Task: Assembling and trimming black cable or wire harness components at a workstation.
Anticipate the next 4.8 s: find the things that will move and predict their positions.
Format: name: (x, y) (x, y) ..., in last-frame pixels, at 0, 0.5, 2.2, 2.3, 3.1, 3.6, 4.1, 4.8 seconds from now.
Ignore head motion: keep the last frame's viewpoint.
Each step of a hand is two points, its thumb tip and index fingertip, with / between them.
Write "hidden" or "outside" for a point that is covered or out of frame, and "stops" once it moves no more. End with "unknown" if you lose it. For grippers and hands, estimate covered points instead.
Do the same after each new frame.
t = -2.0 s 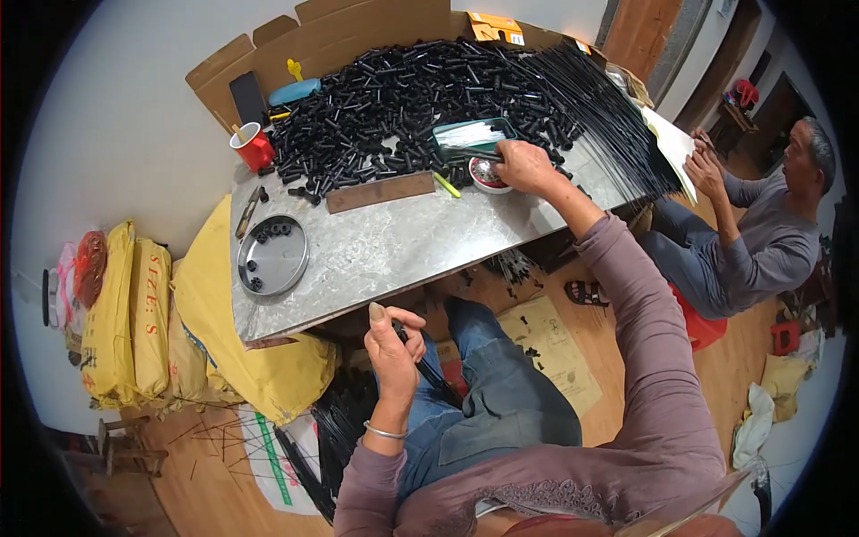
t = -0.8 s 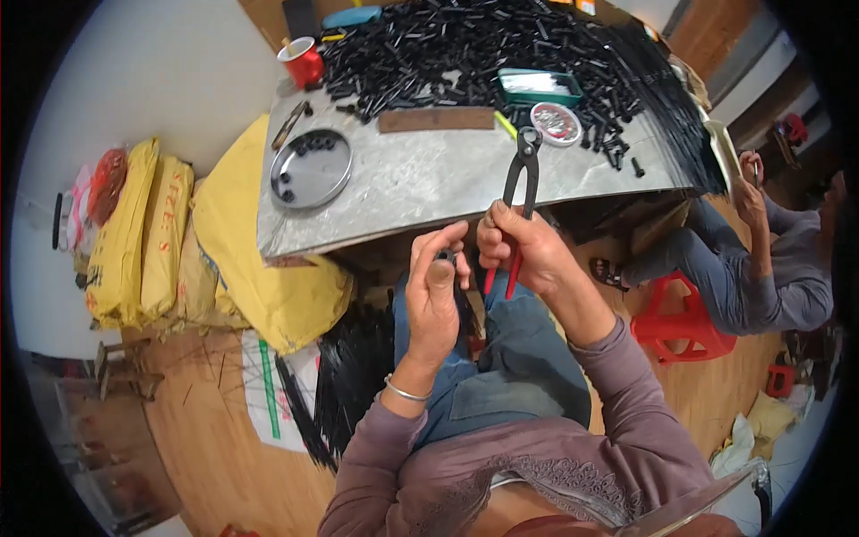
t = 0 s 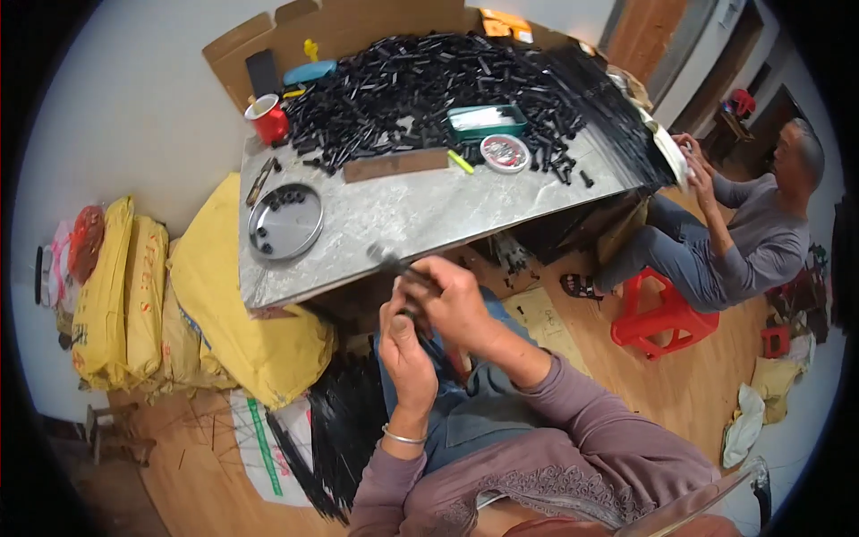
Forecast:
red-handled end-cutting pliers: (420, 279) (426, 277) (452, 323) (457, 329) (470, 324) (479, 325) (447, 206) (444, 182)
bundle of thin black rods: (435, 349) (425, 352) (418, 356) (417, 356) (427, 352) (435, 360) (264, 329) hidden
left hand: (400, 314)/(406, 286) (387, 311)/(403, 282) (363, 296)/(411, 296) (363, 296)/(413, 299) (380, 286)/(425, 306) (392, 290)/(437, 311) (103, 291)/(128, 260) (366, 350)/(343, 350)
right hand: (406, 283)/(411, 276) (415, 302)/(416, 314) (454, 336)/(436, 324) (461, 344)/(443, 333) (477, 340)/(489, 332) (487, 346)/(496, 341) (450, 215)/(456, 189) (463, 191)/(459, 163)

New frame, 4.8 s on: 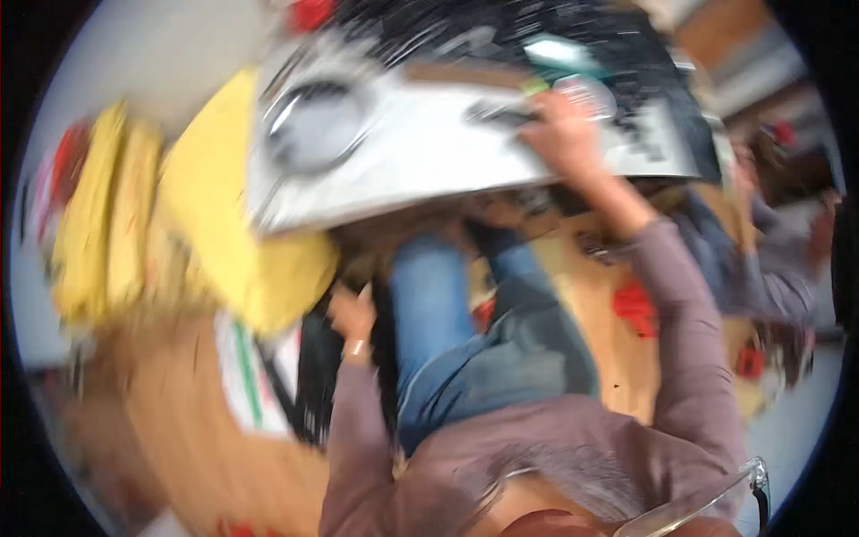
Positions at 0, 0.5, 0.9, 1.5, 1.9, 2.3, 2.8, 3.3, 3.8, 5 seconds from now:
red-handled end-cutting pliers: (517, 117) (548, 130) stops
bundle of thin black rods: hidden hidden hidden (696, 93) (734, 51) outside hidden outside outside outside
left hand: (371, 284)/(345, 281) (445, 194)/(447, 179) (447, 132)/(443, 111) (448, 131)/(444, 121) (488, 116)/(484, 111) outside/(670, 22) unknown
right hand: (530, 131)/(535, 100) (626, 89)/(635, 81) (653, 109)/(658, 106) (687, 77)/(684, 75) (723, 37)/(722, 38) (686, 35)/(692, 30) (498, 21)/(491, 36) (472, 102)/(460, 111) (555, 102)/(538, 99) (654, 100)/(657, 104)

